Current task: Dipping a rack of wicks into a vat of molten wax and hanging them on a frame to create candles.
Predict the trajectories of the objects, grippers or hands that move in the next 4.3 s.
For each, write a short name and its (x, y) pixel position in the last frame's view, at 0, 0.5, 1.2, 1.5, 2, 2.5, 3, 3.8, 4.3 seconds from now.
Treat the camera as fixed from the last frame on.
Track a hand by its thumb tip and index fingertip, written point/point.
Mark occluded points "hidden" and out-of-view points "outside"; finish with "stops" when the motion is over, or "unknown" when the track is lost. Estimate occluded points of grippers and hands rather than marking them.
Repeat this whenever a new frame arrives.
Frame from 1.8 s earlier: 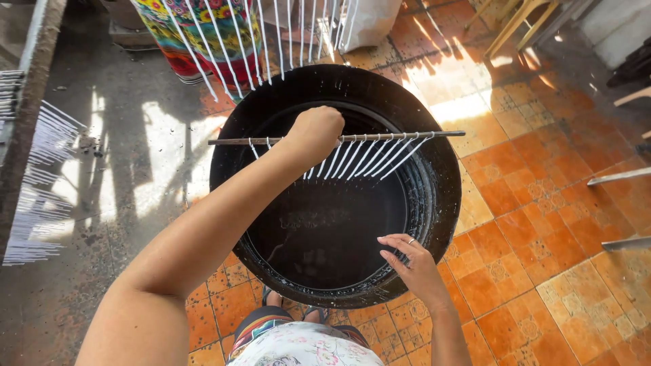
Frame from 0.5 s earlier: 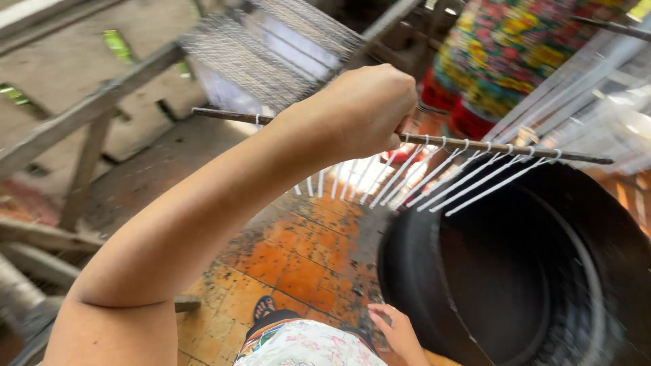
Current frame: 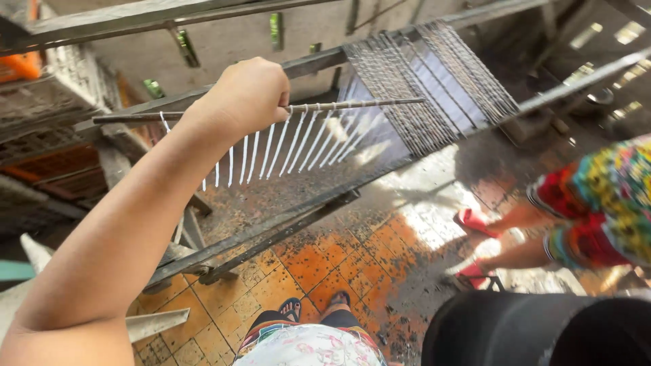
wooden rod with white wicks: (267, 114) (233, 127) (246, 157) (246, 160) (247, 162) (246, 158) (240, 166) stops
left hand: (279, 114)/(274, 116) (229, 124)/(226, 127) (243, 143)/(239, 148) (244, 147)/(239, 152) (245, 148)/(240, 153) (242, 135)/(230, 138) (356, 124)/(352, 128) (397, 111)/(392, 116) (380, 106)/(375, 108)

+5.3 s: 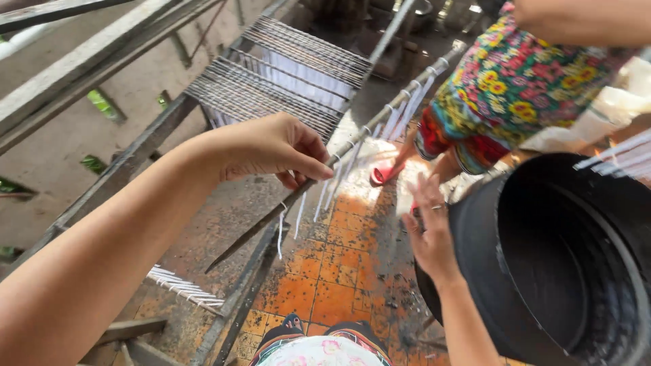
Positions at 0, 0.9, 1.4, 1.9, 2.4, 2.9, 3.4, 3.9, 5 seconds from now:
wooden rod with white wicks: (336, 161) outside outside outside (537, 255) (514, 268) (513, 266) (543, 262) outside
left hand: (329, 181)/(326, 175) outside outside outside (542, 260)/(540, 257) (514, 271)/(515, 269) (515, 268)/(518, 269) (552, 269)/(551, 267) outside
right hand: (400, 213)/(405, 184) outside outside outside (648, 326)/(640, 315) (623, 322)/(615, 312) (618, 327)/(611, 315) outside outside

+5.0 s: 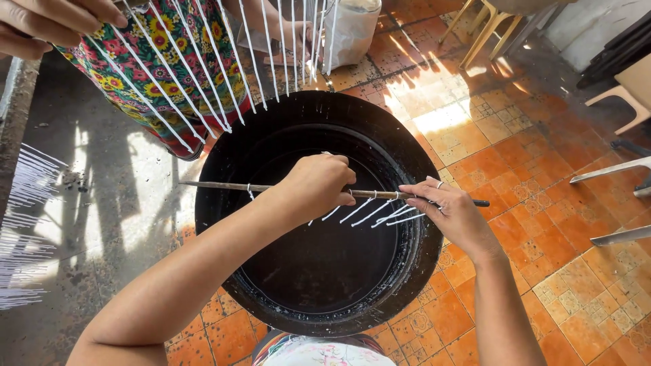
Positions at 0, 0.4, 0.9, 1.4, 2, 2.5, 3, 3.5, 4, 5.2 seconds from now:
wooden rod with white wicks: (334, 194) (340, 197) (321, 194) (305, 215) (313, 231) (312, 227) (314, 191) (327, 191) (318, 212) (321, 245)
left hand: (348, 200)/(345, 189) (344, 202)/(342, 198) (326, 196)/(325, 191) (312, 219)/(309, 215) (312, 234)/(312, 231) (312, 229)/(312, 228) (319, 195)/(316, 193) (334, 194)/(331, 193) (307, 223)/(306, 210) (317, 254)/(316, 240)
right hand: (409, 203)/(401, 193) (411, 206)/(404, 197) (386, 221)/(391, 195) (366, 250)/(365, 236) (354, 256)/(352, 244) (359, 258)/(357, 247) (375, 219)/(375, 205) (396, 189)/(391, 181) (402, 210)/(393, 200) (401, 235)/(394, 228)

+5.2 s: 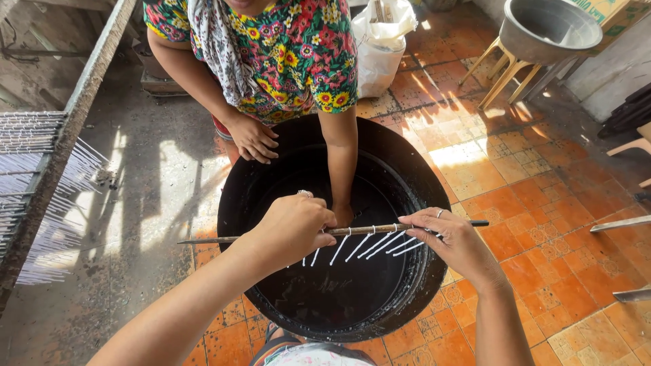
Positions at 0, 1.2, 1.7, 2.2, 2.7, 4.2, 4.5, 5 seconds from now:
wooden rod with white wicks: (334, 233) (330, 202) (327, 234) (325, 241) (326, 207) (343, 224) (345, 224) (326, 178)
left hand: (329, 239)/(329, 228) (331, 201)/(330, 207) (319, 237)/(325, 235) (323, 244)/(323, 243) (333, 209)/(332, 208) (338, 227)/(340, 215) (344, 228)/(345, 223) (327, 179)/(328, 180)
right hand: (408, 231)/(401, 225) (375, 270)/(371, 253) (366, 277)/(361, 266) (362, 278)/(357, 269) (390, 239)/(387, 224) (410, 228)/(404, 222) (407, 231)/(401, 225) (386, 246)/(386, 230)

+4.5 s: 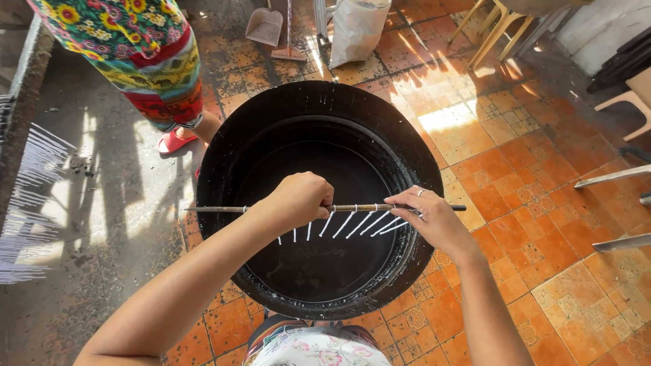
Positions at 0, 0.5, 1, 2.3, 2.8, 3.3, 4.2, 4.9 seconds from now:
wooden rod with white wicks: (325, 209) (307, 155) (312, 204) (308, 175) (318, 181) (317, 192) (321, 196) (313, 171)
left hand: (325, 214)/(325, 208) (308, 156)/(310, 157) (306, 207)/(308, 205) (310, 174)/(311, 175) (325, 187)/(323, 179) (320, 200)/(318, 187) (321, 199)/(321, 195) (311, 170)/(313, 174)
right hand: (392, 214)/(386, 207) (372, 227)/(372, 210) (351, 243)/(349, 231) (374, 232)/(372, 219) (349, 189)/(342, 169) (349, 196)/(343, 186) (347, 200)/(342, 194) (355, 213)/(353, 196)

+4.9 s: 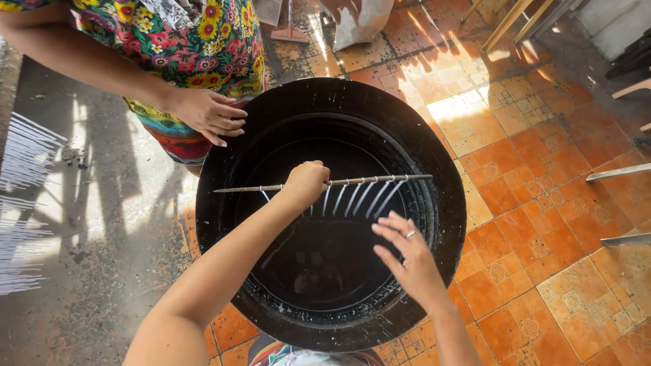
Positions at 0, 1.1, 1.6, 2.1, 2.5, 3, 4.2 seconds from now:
wooden rod with white wicks: (322, 184) (315, 221) (318, 218) (322, 197) (341, 226) (341, 241) (309, 226)
left hand: (320, 184)/(323, 187) (311, 224)/(314, 221) (314, 220)/(315, 219) (326, 203)/(325, 197) (341, 230)/(336, 225) (342, 244)/(341, 238) (307, 228)/(312, 228)
right hand: (375, 247)/(372, 226) (348, 285)/(347, 269) (351, 282)/(352, 287) (374, 213)/(370, 199) (382, 234)/(374, 223) (381, 247)/(372, 236) (371, 277)/(365, 261)

